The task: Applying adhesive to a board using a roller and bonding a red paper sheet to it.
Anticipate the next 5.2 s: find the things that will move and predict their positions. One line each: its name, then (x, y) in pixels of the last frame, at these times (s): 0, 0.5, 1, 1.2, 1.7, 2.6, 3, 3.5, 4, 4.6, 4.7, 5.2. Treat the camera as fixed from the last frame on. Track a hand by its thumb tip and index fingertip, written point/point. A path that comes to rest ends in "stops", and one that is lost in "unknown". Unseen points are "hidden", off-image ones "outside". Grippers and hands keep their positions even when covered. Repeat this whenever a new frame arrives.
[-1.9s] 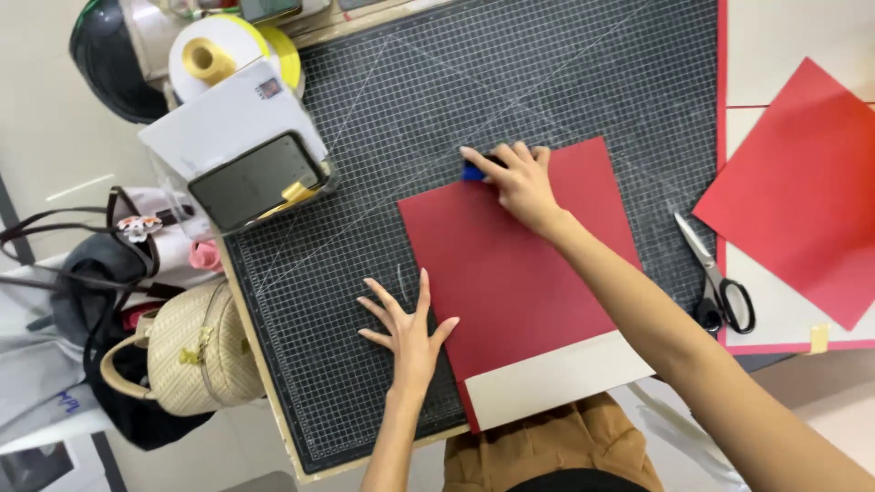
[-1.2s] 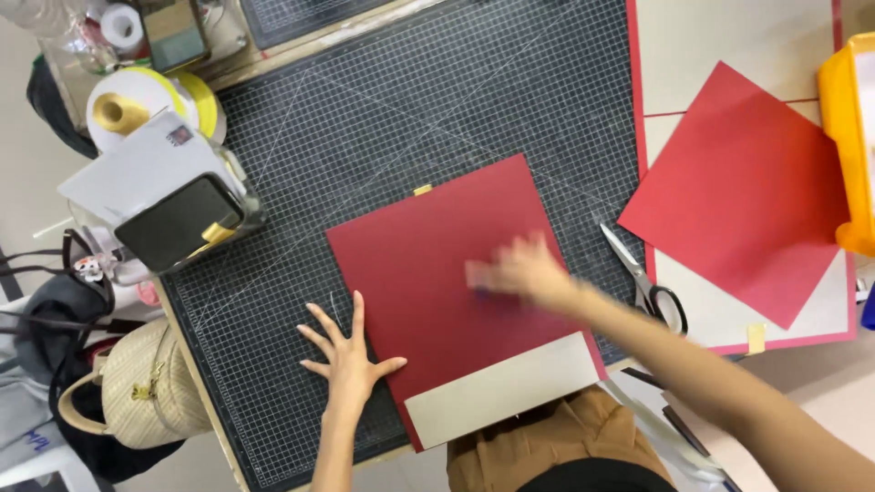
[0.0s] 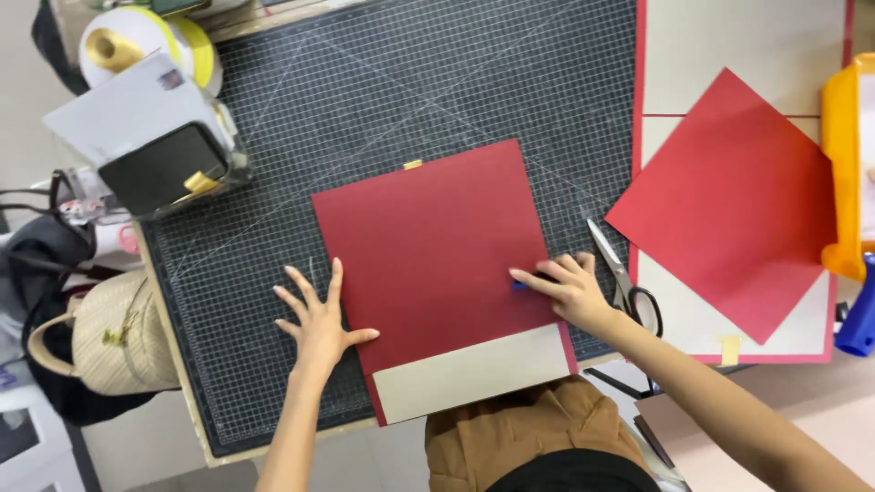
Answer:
small blue squeegee: (528, 283) (471, 308) (409, 275) (378, 230) (366, 369) (383, 293) (420, 298) (405, 342) (487, 322) (372, 358) (424, 337) (535, 309)
left hand: (377, 338)/(338, 262) (378, 335)/(336, 259) (377, 338)/(315, 297) (437, 407)/(432, 385) (464, 417)/(459, 393) (462, 419)/(458, 394) (465, 419)/(459, 393) (430, 431)/(431, 414) (393, 289)/(381, 226) (387, 292)/(381, 231) stops
right hand: (542, 265)/(515, 255) (491, 286)/(462, 290) (421, 257)/(396, 252) (389, 245)/(364, 225) (377, 343)/(346, 351) (400, 304)/(372, 297) (438, 300)/(416, 288) (431, 343)/(412, 327) (482, 344)/(486, 319) (404, 365)/(393, 342) (437, 354)/(440, 331) (530, 325)/(541, 305)

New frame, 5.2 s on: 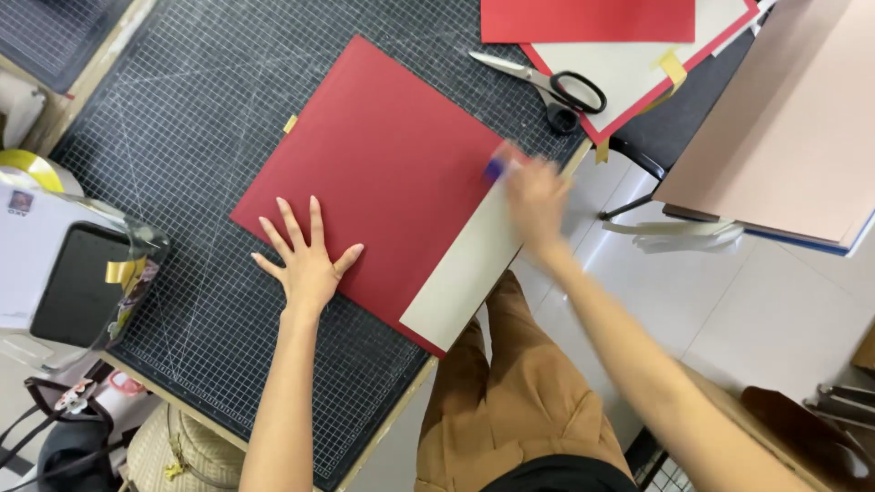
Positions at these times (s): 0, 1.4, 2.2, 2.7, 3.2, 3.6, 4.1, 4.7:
small blue squeegee: (499, 168) (470, 162) (470, 133) (451, 111) (375, 59) (419, 148) (386, 145) (338, 114)
left hand: (363, 246)/(314, 201) (364, 249)/(316, 207) (365, 248)/(284, 213) stops
right hand: (507, 186)/(500, 159) (472, 140)/(443, 151) (483, 121)/(445, 119) (461, 107)/(426, 100) (393, 67)/(356, 51) (426, 127)/(390, 134) (395, 123)/(357, 133) (362, 117)/(323, 119)

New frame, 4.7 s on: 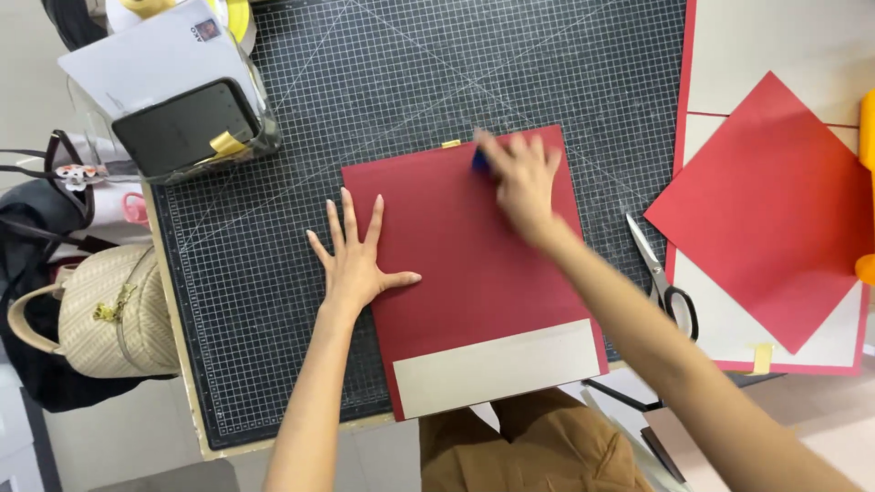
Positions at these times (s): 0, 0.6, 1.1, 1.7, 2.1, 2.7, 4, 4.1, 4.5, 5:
small blue squeegee: (488, 160) (438, 274) (508, 190) (496, 143) (523, 129) (487, 144) (551, 145) (487, 154) (464, 159) (562, 138)
right hand: (502, 176)/(474, 154) (473, 283)/(442, 244) (509, 207)/(506, 174) (486, 157)/(500, 139) (509, 141)/(526, 121) (479, 153)/(489, 129) (537, 153)/(553, 128) (500, 160)/(508, 132) (475, 165)/(480, 140) (548, 148)/(565, 120)

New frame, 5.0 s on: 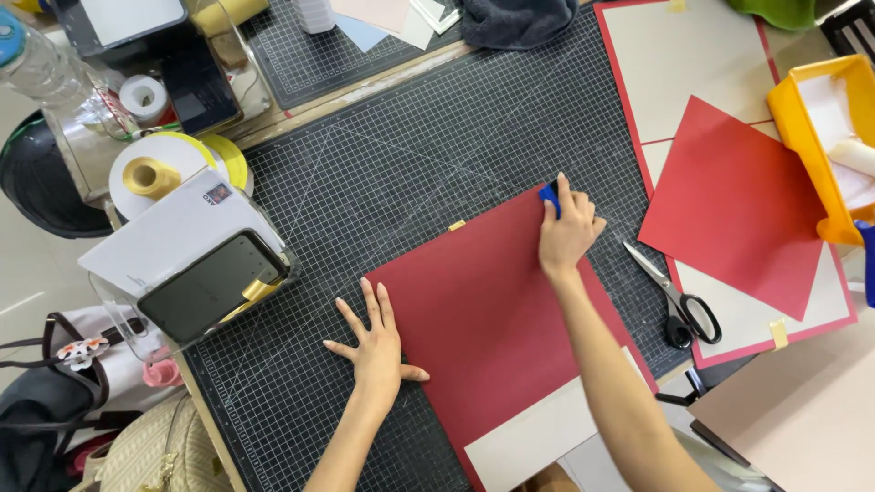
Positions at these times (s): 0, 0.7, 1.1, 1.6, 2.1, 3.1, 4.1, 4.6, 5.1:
small blue squeegee: (552, 194) (440, 233) (455, 222) (434, 234) (381, 263) (430, 245) (470, 242) (460, 269) (435, 259)
left hand: (430, 378)/(376, 287) (425, 383)/(380, 289) (426, 384)/(381, 288) (428, 382)/(381, 287) (430, 376)/(342, 329) (427, 374)/(350, 322) (432, 375)/(408, 322) stops
right hand: (542, 205)/(550, 179) (441, 244)/(441, 215) (447, 237)/(442, 210) (432, 246)/(431, 217) (386, 275)/(370, 256) (435, 258)/(419, 238) (471, 257)/(448, 254) (456, 275)/(433, 275) (431, 273)/(410, 270)

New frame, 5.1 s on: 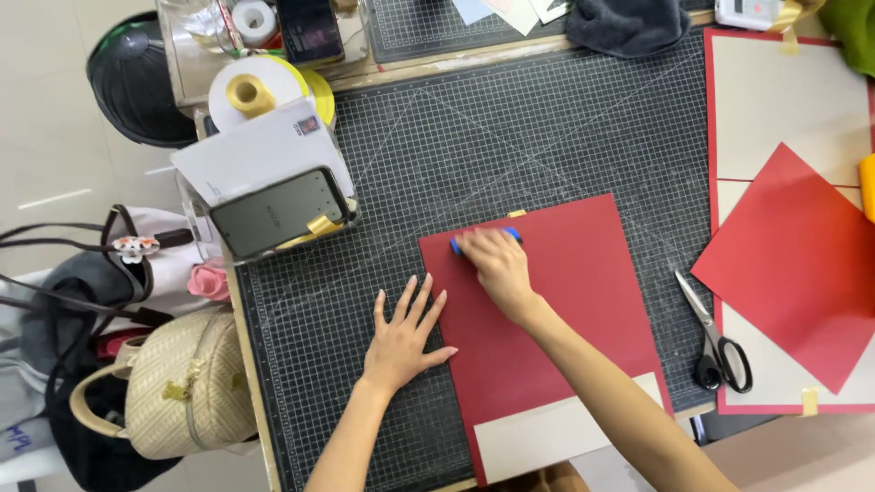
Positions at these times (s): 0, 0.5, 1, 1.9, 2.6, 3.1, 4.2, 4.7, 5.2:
small blue squeegee: (485, 241) (466, 250) (468, 263) (447, 240) (452, 269) (444, 237) (471, 402) (455, 351) (437, 244)
left hand: (456, 351)/(446, 294) (457, 351)/(447, 295) (457, 351)/(447, 294) (458, 351)/(430, 285) (458, 352)/(432, 286) (451, 344)/(437, 291) (427, 320)/(438, 290) (428, 319)/(438, 288) (423, 316)/(416, 280)
right hand: (479, 254)/(458, 245) (460, 266)/(439, 254) (459, 271)/(438, 259) (442, 250)/(443, 224) (443, 270)/(440, 249) (438, 248)/(433, 226) (472, 393)/(457, 381) (455, 359)/(444, 346) (426, 251)/(423, 231)

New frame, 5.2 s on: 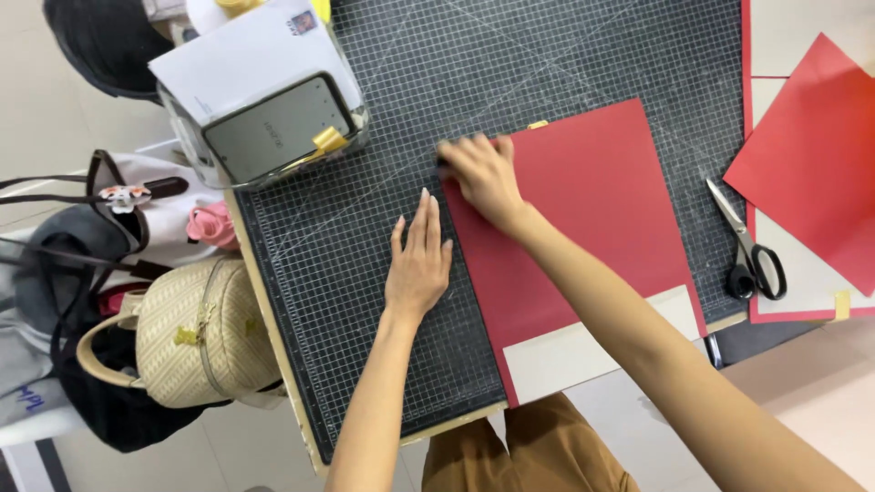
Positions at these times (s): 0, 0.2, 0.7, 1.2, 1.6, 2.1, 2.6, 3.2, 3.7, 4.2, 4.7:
small blue squeegee: (454, 167) (476, 211) (507, 179) (538, 157) (554, 175) (558, 186) (584, 176) (629, 139) (670, 205) (667, 211) (675, 228)
left hand: (446, 241)/(437, 201) (458, 245)/(448, 204) (480, 266)/(471, 220) (479, 267)/(471, 222) (478, 269)/(467, 223) stops
right hand: (443, 175)/(439, 153) (478, 212)/(463, 192) (498, 182)/(496, 160) (528, 162)/(529, 140) (549, 182)/(547, 161) (554, 191)/(550, 170) (581, 180)/(576, 161) (619, 146)/(622, 123) (664, 208)/(662, 189) (657, 207)/(660, 189) (663, 225)/(664, 206)

